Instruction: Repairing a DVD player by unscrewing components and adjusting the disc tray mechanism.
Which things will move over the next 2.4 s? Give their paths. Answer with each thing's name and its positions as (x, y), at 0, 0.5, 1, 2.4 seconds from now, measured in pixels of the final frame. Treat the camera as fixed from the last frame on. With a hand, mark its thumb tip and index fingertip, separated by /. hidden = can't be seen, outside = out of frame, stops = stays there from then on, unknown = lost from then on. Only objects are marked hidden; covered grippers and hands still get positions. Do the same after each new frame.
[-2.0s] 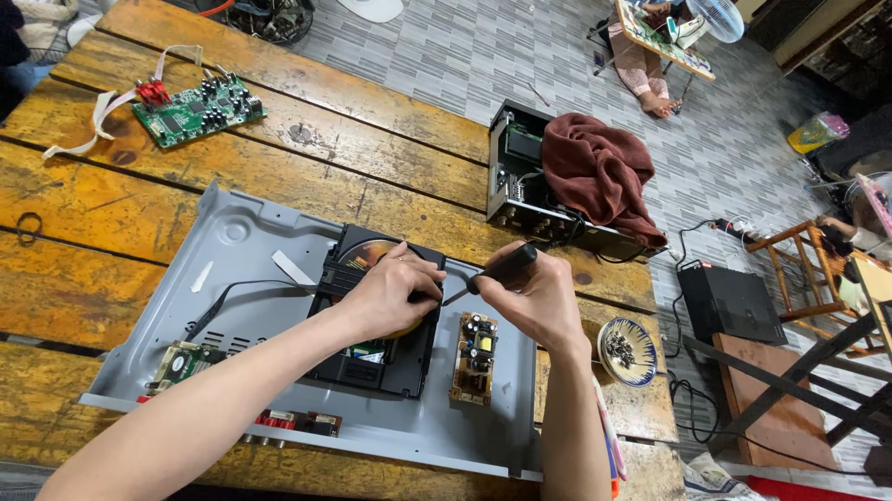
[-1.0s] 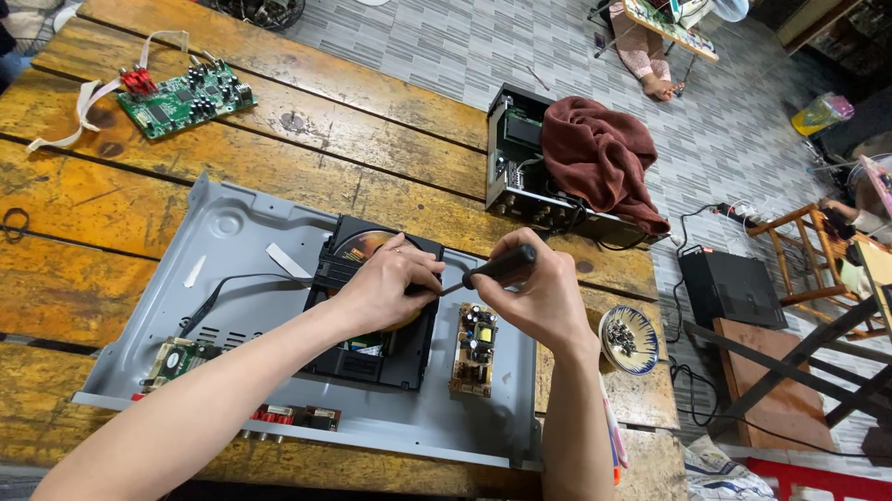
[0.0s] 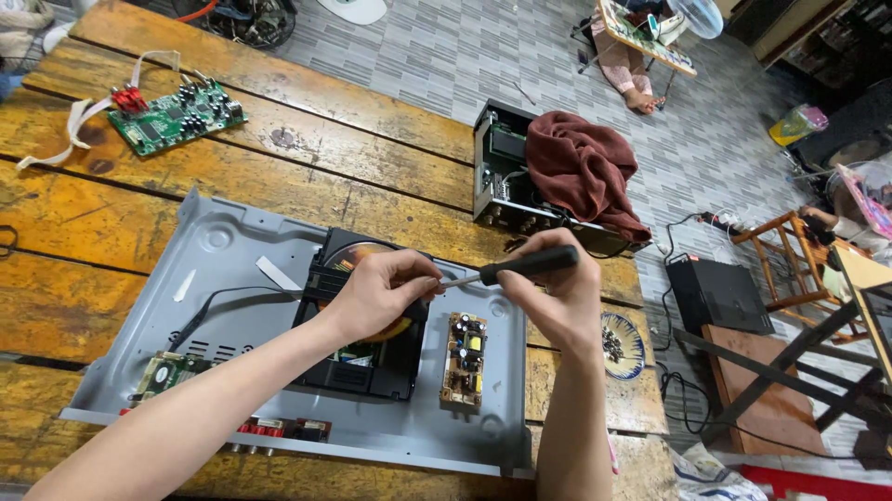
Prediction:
small black-handled screwdriver: (510, 269) (516, 262) (514, 263) (538, 283)
tiny metal screw: (442, 285) (438, 266) (437, 269) (431, 270)
left hand: (437, 284)/(446, 278) (424, 271)/(436, 261) stops
right hand: (501, 273)/(522, 252) (507, 264)/(537, 249) (505, 266)/(534, 250) (524, 289)/(532, 269)

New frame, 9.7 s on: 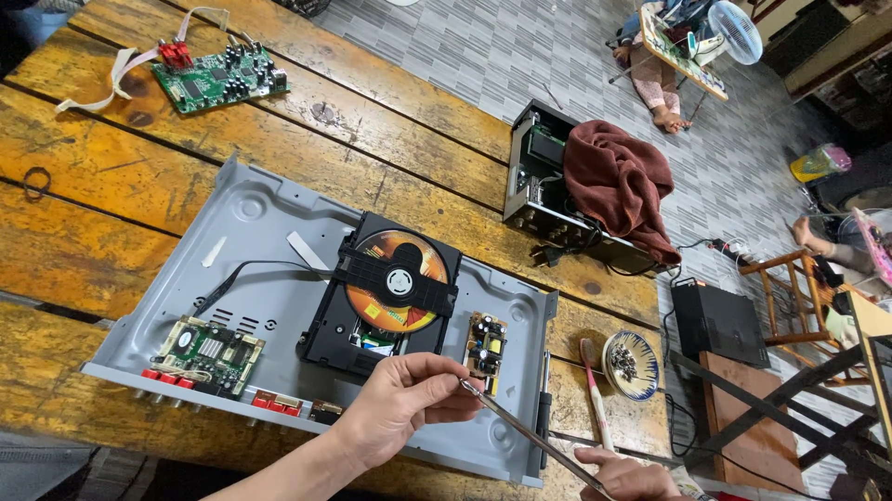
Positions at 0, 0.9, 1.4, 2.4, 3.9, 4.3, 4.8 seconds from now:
long blue and orange screwdriver: (592, 482) (605, 474) (714, 323) (655, 276) (628, 264) (611, 249) (601, 250)
tiny metal screw: (466, 383) (485, 378) (480, 299) (466, 290) hidden hidden hidden
left hand: (454, 378)/(468, 375) (458, 386)/(470, 348) (439, 318)/(453, 281) (442, 317)/(452, 286) (441, 319)/(451, 287) (457, 309)/(465, 274) (493, 295)/(498, 286)
right hand: (635, 497)/(613, 483) (657, 494)/(628, 477) (698, 276)/(604, 310) (619, 230)/(558, 282) (584, 220)/(543, 282) (564, 211)/(535, 271) (536, 242)/(541, 274)

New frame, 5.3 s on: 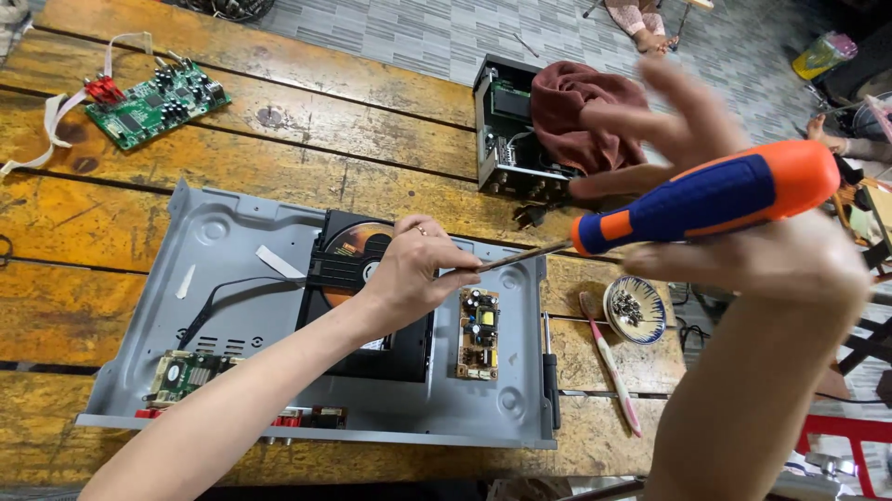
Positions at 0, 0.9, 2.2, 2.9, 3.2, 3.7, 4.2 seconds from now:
long blue and orange screwdriver: (585, 235) (561, 191) (544, 187) (549, 169) (538, 168) (549, 179) (542, 191)
left hand: (480, 281)/(482, 272) (425, 304)/(435, 271) stops
right hand: (631, 270)/(634, 73) (614, 138)/(687, 11) (624, 131)/(646, 15) (605, 103)/(645, 18) (583, 91)/(626, 0) (600, 124)/(654, 21) (584, 128)/(654, 29)

